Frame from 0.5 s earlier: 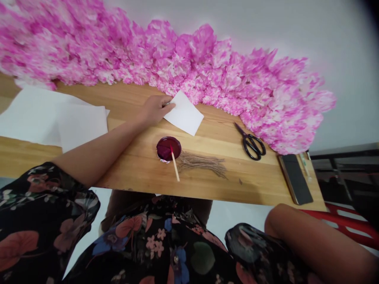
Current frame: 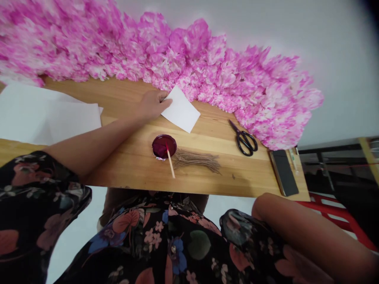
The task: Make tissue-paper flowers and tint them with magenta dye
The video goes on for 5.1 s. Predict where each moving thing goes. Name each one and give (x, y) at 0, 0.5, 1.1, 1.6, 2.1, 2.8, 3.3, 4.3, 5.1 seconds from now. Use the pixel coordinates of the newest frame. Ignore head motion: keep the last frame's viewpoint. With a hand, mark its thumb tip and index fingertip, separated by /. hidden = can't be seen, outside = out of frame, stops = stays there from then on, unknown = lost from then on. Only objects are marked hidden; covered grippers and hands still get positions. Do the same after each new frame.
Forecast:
folded white tissue paper: (181, 110) (183, 114) (183, 118) (183, 119) (182, 119) (183, 118) (179, 117) (181, 120) (181, 121)
left hand: (170, 102)/(166, 106) (178, 105)/(171, 107) (178, 107)/(173, 112) (178, 109)/(176, 112) (180, 108)/(175, 111) (178, 106)/(175, 109) (175, 100)/(175, 95) unknown

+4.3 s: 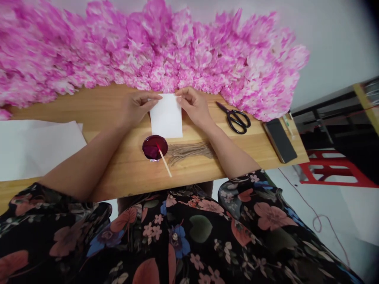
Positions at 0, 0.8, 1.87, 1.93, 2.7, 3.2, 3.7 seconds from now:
right hand: (173, 97)/(175, 98) (173, 99)/(172, 99) (170, 101)/(168, 104) (170, 102)/(167, 104) (172, 101)/(171, 99) (174, 99)/(176, 93) (175, 101)/(174, 95)

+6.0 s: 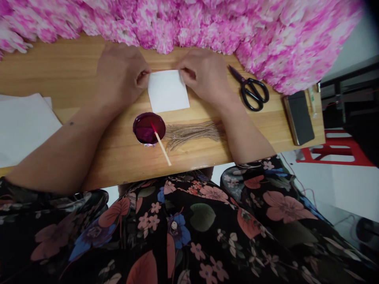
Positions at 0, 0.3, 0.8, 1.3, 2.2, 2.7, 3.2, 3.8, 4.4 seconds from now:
left hand: (148, 77)/(154, 81) (148, 73)/(153, 73) (145, 76)/(154, 77) (155, 77)/(158, 70) (149, 74)/(152, 75) (152, 77)/(155, 81) unknown
right hand: (180, 73)/(172, 80) (181, 75)/(172, 67) (179, 76)/(174, 78) (176, 78)/(166, 71) (179, 75)/(174, 84) unknown

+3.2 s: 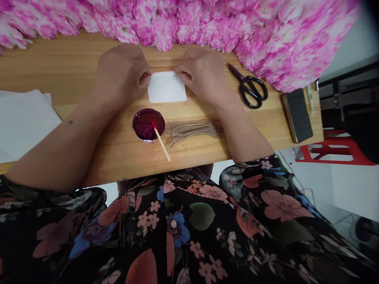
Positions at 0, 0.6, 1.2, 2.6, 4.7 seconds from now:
right hand: (181, 73)/(178, 85) (184, 73)/(178, 74) (177, 76)/(170, 66) (171, 81)/(166, 73) (182, 75)/(178, 83)

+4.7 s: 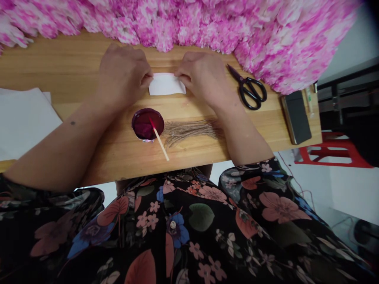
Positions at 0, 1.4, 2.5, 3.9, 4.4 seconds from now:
right hand: (182, 75)/(178, 83) (176, 75)/(173, 75) (166, 74)/(167, 82) (175, 75)/(170, 78) (177, 77)/(168, 78)

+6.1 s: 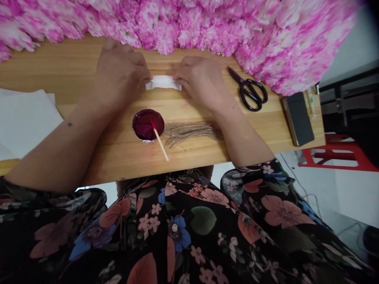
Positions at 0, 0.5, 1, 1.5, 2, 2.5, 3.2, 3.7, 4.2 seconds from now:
folded white tissue paper: (163, 82) (163, 81) (165, 67) (163, 57) (167, 61) (164, 63) (164, 64) (164, 66) (166, 66)
left hand: (150, 75)/(154, 85) (147, 80)/(149, 86) (150, 70)/(149, 60) (148, 75)/(147, 51) (154, 74)/(152, 64) (152, 64)/(148, 59) (153, 59)/(144, 57) (153, 68)/(146, 54) (155, 68)/(147, 62)
right hand: (177, 79)/(172, 88) (177, 77)/(172, 83) (181, 65)/(182, 57) (182, 70)/(177, 54) (173, 55)/(183, 64) (171, 51)/(187, 66) (178, 59)/(184, 56) stops

